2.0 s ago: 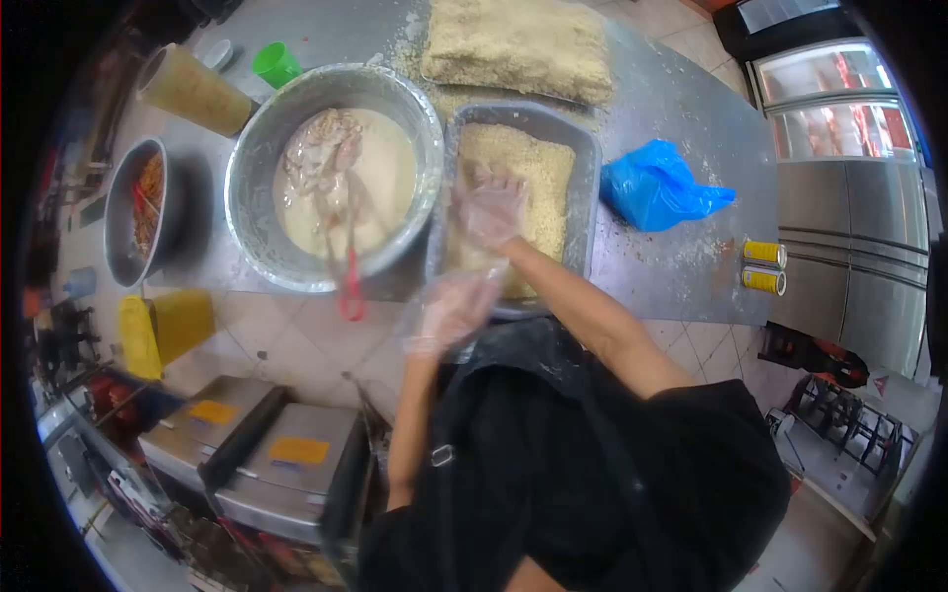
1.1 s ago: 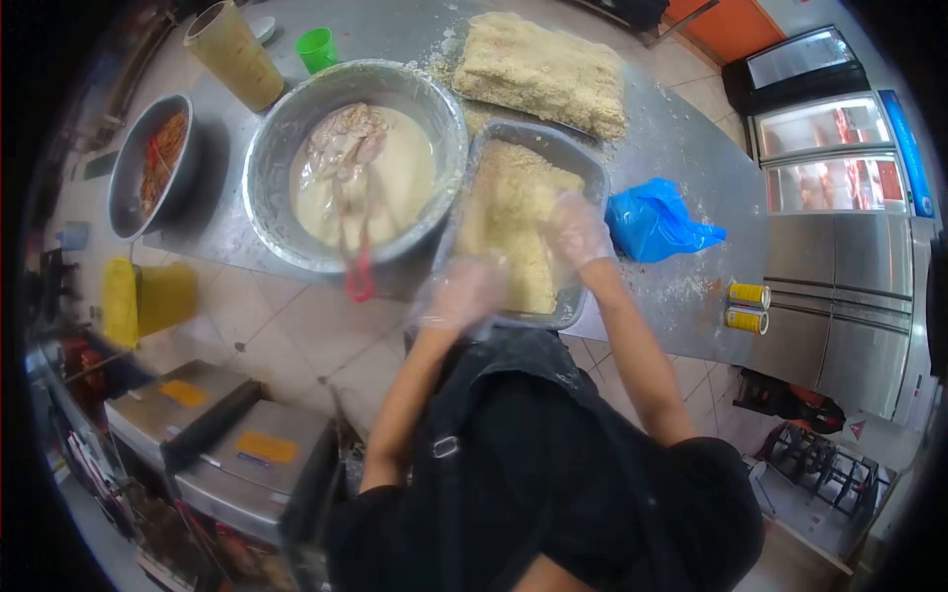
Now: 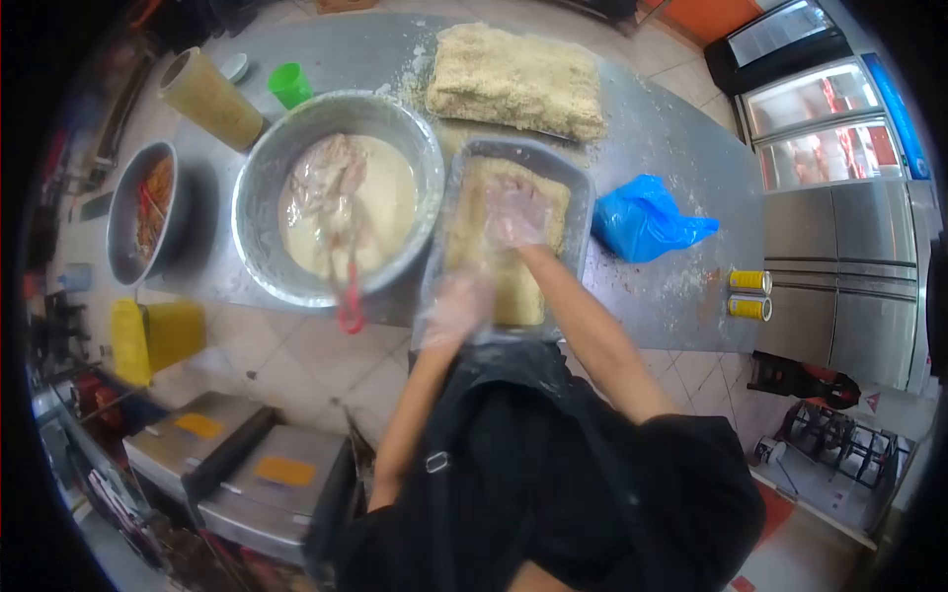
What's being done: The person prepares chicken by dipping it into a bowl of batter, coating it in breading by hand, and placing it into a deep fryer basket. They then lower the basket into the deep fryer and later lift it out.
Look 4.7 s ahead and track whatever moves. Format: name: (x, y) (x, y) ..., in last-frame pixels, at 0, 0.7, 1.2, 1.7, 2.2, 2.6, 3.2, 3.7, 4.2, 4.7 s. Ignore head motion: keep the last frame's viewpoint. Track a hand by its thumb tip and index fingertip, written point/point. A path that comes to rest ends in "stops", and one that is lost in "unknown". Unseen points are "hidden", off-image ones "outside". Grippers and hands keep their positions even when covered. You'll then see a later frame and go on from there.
metal tongs with red handle: (345, 269) (345, 269) (345, 269) (340, 251) (346, 254) (336, 247) (354, 220) (348, 226) (298, 237) (291, 244)
coated chicken piece: (515, 219) (515, 241) (538, 161) (545, 58) (538, 49) hidden hidden hidden hidden hidden
left hand: (497, 284)/(481, 274) (490, 285)/(481, 286) (486, 279)/(474, 284) (348, 259)/(320, 250) (336, 278)/(324, 281) (306, 279)/(294, 278) (339, 240)/(342, 253) (331, 247)/(311, 242) (295, 273)/(295, 277) (285, 268)/(275, 275)
right hand: (477, 194)/(494, 171) (514, 253)/(509, 223) (558, 147)/(544, 122) (533, 54)/(535, 46) (519, 57)/(531, 50) (534, 43)/(531, 28) (582, 76)/(576, 68) (567, 88)/(559, 86) (554, 109)/(551, 100) (561, 108)/(551, 112)

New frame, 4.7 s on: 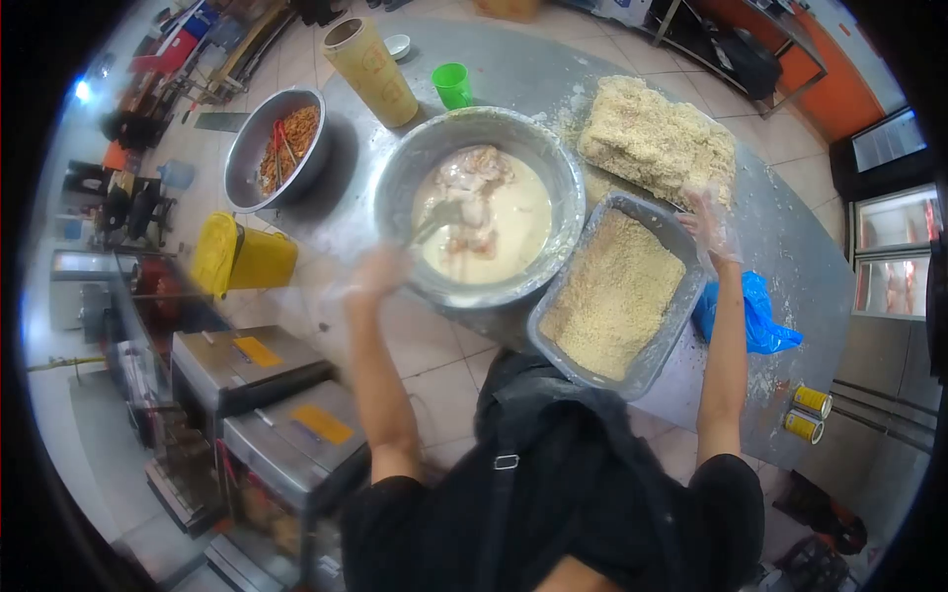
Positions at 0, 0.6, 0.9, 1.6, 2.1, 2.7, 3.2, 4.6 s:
metal tongs with red handle: (422, 234) (437, 270) (488, 313) (464, 253) (476, 271) stops
coated chicken piece: (456, 216) (488, 230) (554, 273) (598, 307) (611, 310) (604, 303) (599, 297) (621, 316)
left hand: (414, 256)/(400, 257) (397, 308)/(391, 310) (429, 352)/(427, 336) (464, 278)/(444, 285) (642, 247)/(619, 250) (559, 360)/(579, 351) (560, 346)/(566, 336) (633, 329)/(616, 337)
right hand: (698, 191)/(688, 190) (719, 201)/(702, 195) (730, 212)/(714, 205) (629, 240)/(633, 251) (641, 254)/(636, 263) (624, 267)/(637, 263) (579, 262)/(602, 242) (646, 300)/(633, 306)

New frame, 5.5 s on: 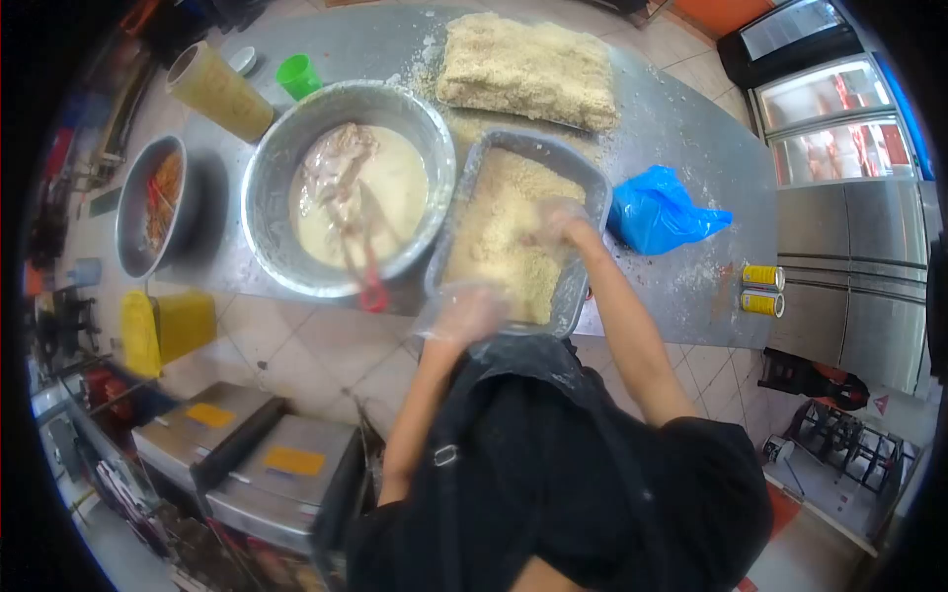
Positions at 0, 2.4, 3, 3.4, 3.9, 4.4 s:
left hand: (502, 300)/(499, 300) (427, 450)/(418, 421) (275, 546)/(278, 536) (272, 523)/(277, 520) (263, 573)/(256, 563) (263, 568)/(258, 555)
right hand: (528, 242)/(540, 224) (421, 246)/(423, 221) (312, 539)/(302, 531) (294, 541)/(293, 542) (195, 543)/(199, 536) (223, 532)/(216, 527)

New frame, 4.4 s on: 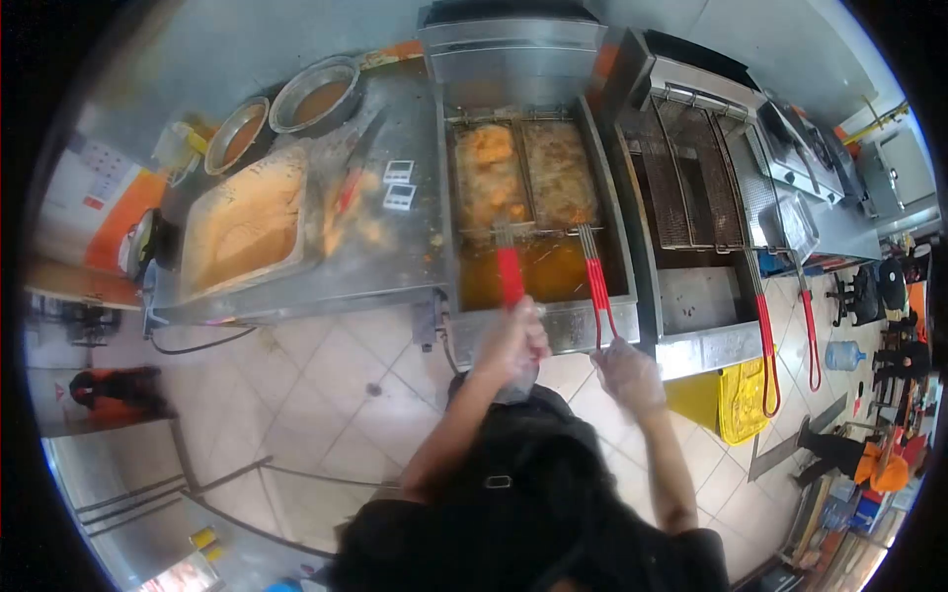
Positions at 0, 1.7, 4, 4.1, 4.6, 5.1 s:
left hand: (525, 302)/(535, 323) (591, 312)/(599, 322) (627, 334)/(621, 343) (621, 320)/(615, 327) (612, 325)/(609, 334) (621, 338)/(617, 341)
right hand: (597, 355)/(611, 354) (601, 375)/(592, 363) (704, 406)/(699, 401) stops

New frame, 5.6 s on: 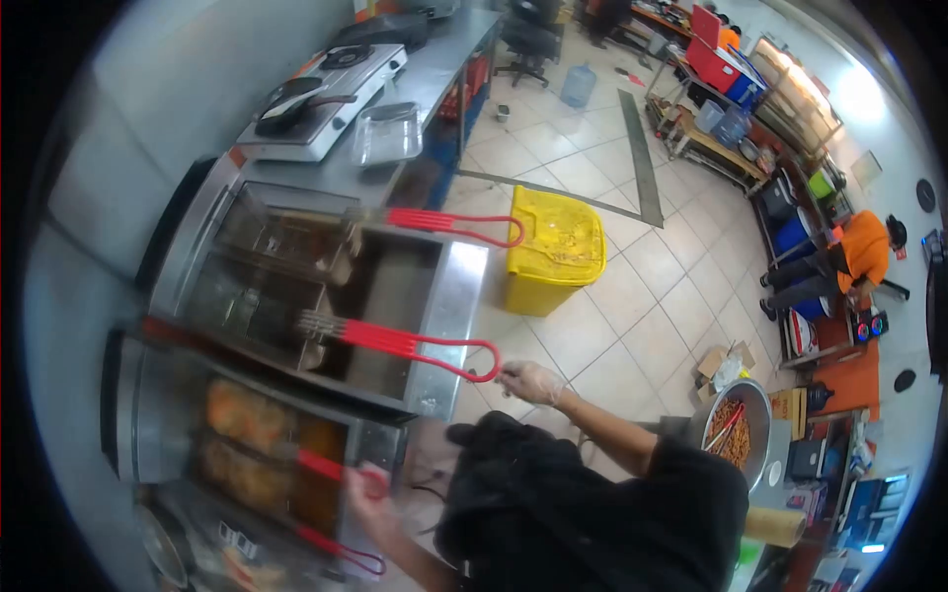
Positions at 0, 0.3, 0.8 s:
red-handled fryer basket of chicken: (250, 416) (248, 420) (234, 436)
left hand: (362, 468)/(370, 467) (342, 471)/(354, 475) (346, 467)/(362, 474)

